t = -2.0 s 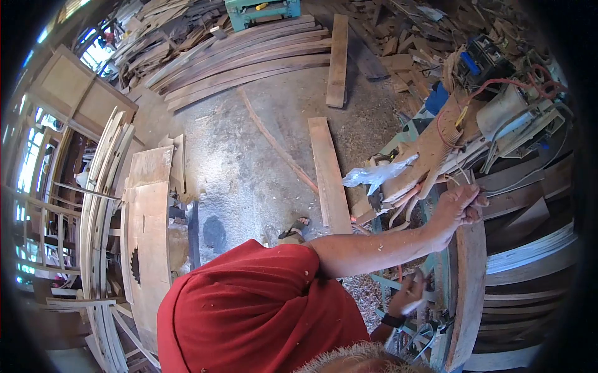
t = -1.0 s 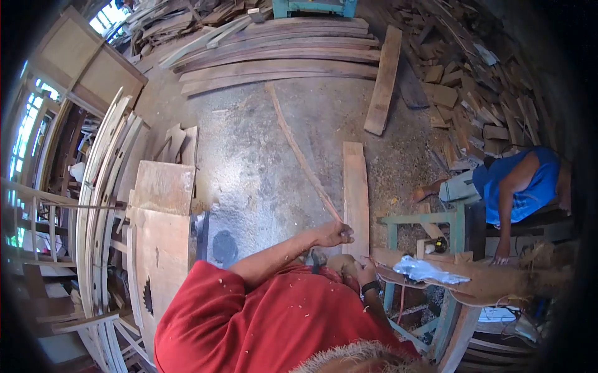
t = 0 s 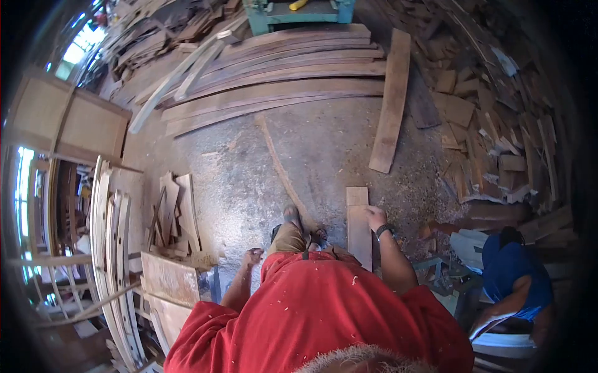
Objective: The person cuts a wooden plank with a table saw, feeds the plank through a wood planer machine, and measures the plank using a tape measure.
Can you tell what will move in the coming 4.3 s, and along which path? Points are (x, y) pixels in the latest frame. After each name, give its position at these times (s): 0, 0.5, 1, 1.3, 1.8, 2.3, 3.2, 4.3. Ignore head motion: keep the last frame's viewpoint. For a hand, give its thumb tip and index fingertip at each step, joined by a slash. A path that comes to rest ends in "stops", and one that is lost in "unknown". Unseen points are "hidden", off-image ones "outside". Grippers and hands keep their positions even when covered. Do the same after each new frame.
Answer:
yellow plastic bottle: (299, 4) (299, 4) (299, 4) (299, 4) (300, 3) (296, 8) (419, 18) (483, 33)
left hand: (263, 248)/(262, 249) (265, 167)/(265, 171) (293, 93)/(291, 98) (300, 57)/(298, 63) (301, 5)/(294, 4) (297, 11)/(290, 9) (409, 31)/(407, 27) (418, 39)/(414, 42)
right hand: (367, 210)/(368, 206) (359, 208)/(359, 209) (360, 164)/(360, 166) (377, 131)/(377, 133) (406, 121)/(407, 125) (417, 112)/(420, 114) (424, 35)/(423, 36) (482, 38)/(486, 44)

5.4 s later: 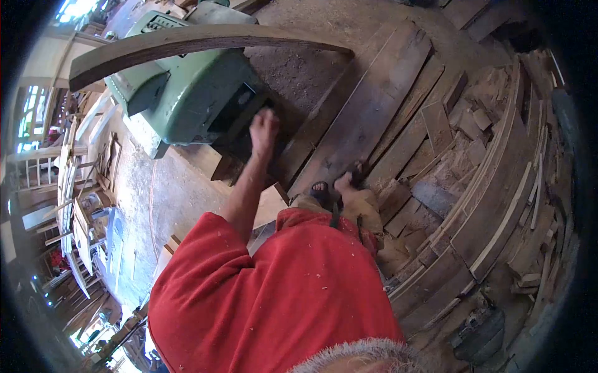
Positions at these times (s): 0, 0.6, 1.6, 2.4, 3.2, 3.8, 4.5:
long wide brown plank: (206, 37) (224, 37) (225, 66) (313, 158) (254, 168) (249, 144) (263, 142)
left hand: (271, 113)/(274, 114) (202, 31)/(192, 44) (236, 34)/(223, 57) (338, 126)/(329, 143) (231, 165)/(233, 172) (203, 170)/(210, 172) (282, 124)/(277, 130)
right hand: (369, 213)/(373, 213) (399, 181)/(400, 182) (434, 65)/(434, 66) (400, 23)/(400, 24) (394, 44)/(394, 45) (408, 51)/(409, 51) (396, 42)/(396, 43)

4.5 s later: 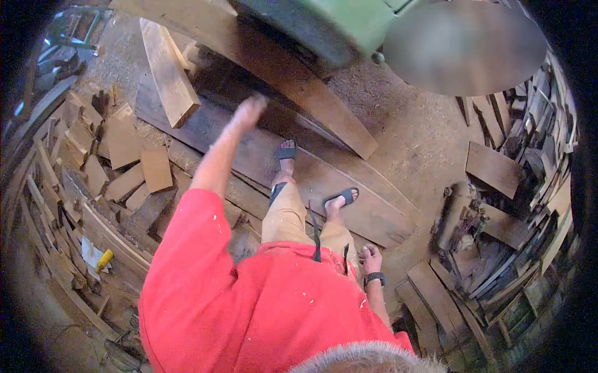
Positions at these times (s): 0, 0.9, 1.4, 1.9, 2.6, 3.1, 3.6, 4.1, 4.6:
left hand: (263, 107)/(258, 99) (394, 195)/(385, 186) (421, 130)/(412, 129) (444, 83)/(437, 83) (493, 42)/(489, 40) unknown
right hand: (365, 248)/(366, 245) (404, 250)/(403, 249) (447, 192)/(446, 191) (491, 118)/(488, 119) (495, 67)/(493, 67) (469, 20)/(466, 21) outside unknown

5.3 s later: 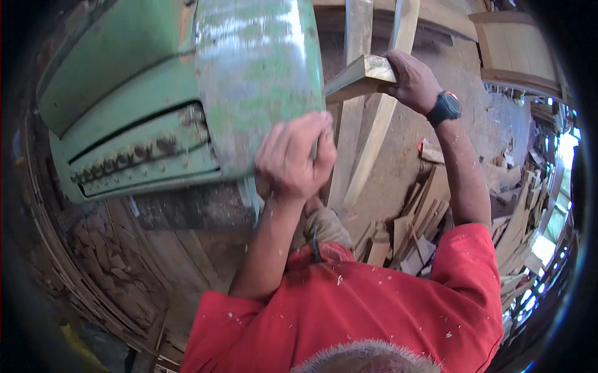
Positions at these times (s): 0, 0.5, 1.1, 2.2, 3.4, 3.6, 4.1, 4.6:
wooden plank with pale edge: (353, 80) (349, 155) (340, 193) (264, 224) (276, 245) (271, 246) (251, 238) (263, 240)
left hand: (324, 129)/(326, 121) (257, 204)/(299, 180) (319, 257)/(324, 252) (262, 288)/(275, 284) (245, 305)/(248, 295) (241, 306)/(236, 293) (225, 333)/(217, 324) (232, 341)/(227, 337)
right hand: (385, 85)/(387, 63) (355, 227)/(359, 216) (323, 277)/(339, 278) (318, 301)/(322, 291) (259, 276)/(259, 272) (252, 283)/(248, 279) (238, 280)/(227, 280) (237, 312)/(227, 311)

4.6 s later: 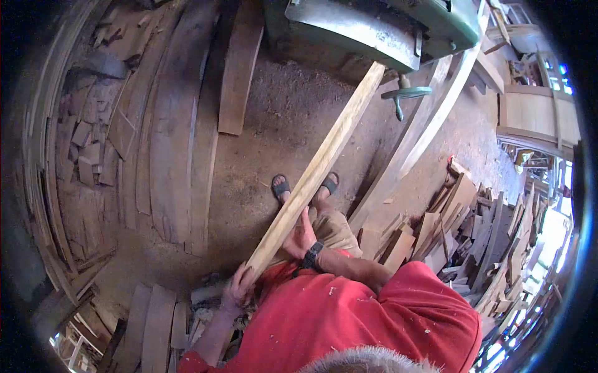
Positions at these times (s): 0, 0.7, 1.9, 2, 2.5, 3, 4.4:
wooden plank with pale edge: (316, 173) (341, 166) (323, 118) (322, 118) (315, 124) (297, 153) (295, 114)
left hand: (253, 283)/(252, 268) (272, 284)/(272, 271) (284, 209)/(276, 218) (284, 208)/(275, 217) (279, 206)/(271, 209) (268, 220)/(270, 203) (264, 228)/(266, 229)
right hand: (309, 207)/(283, 207) (327, 200)/(293, 202) (320, 154)/(317, 156) (322, 152)/(316, 153) (332, 121)/(326, 118) (330, 117)/(327, 112) (385, 106)/(386, 111)

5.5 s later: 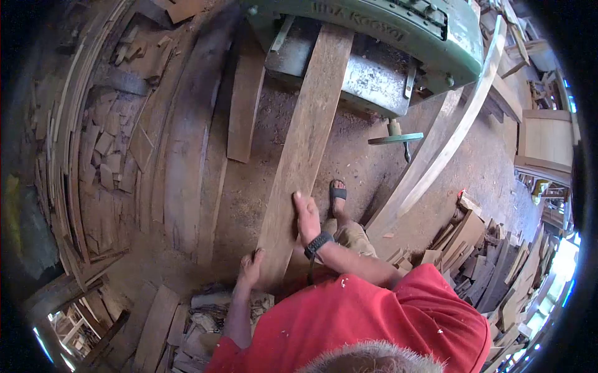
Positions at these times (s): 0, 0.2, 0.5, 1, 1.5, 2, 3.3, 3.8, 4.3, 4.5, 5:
wooden plank with pale edge: (304, 149) (303, 146) (303, 149) (307, 138) (314, 134) (324, 118) (333, 103) (338, 95) (341, 87) (341, 80) (341, 80)
left hand: (264, 249)/(261, 254) (266, 233)/(264, 236) (269, 221)/(267, 232) (275, 205)/(271, 215) (284, 188)/(276, 200) (293, 171)/(284, 188) (316, 127)/(304, 144) (322, 129)/(311, 141) (318, 144)/(315, 152) (309, 176)/(307, 177) (267, 230)/(271, 233)
right hand: (299, 194)/(296, 196) (303, 175)/(300, 180) (308, 162)/(305, 168) (314, 142)/(310, 147) (304, 165)/(304, 167) (326, 156)/(323, 162) (377, 174)/(381, 173) (399, 154)/(410, 154) (412, 143)/(415, 149) (404, 148)/(409, 155) (388, 150)/(395, 153)

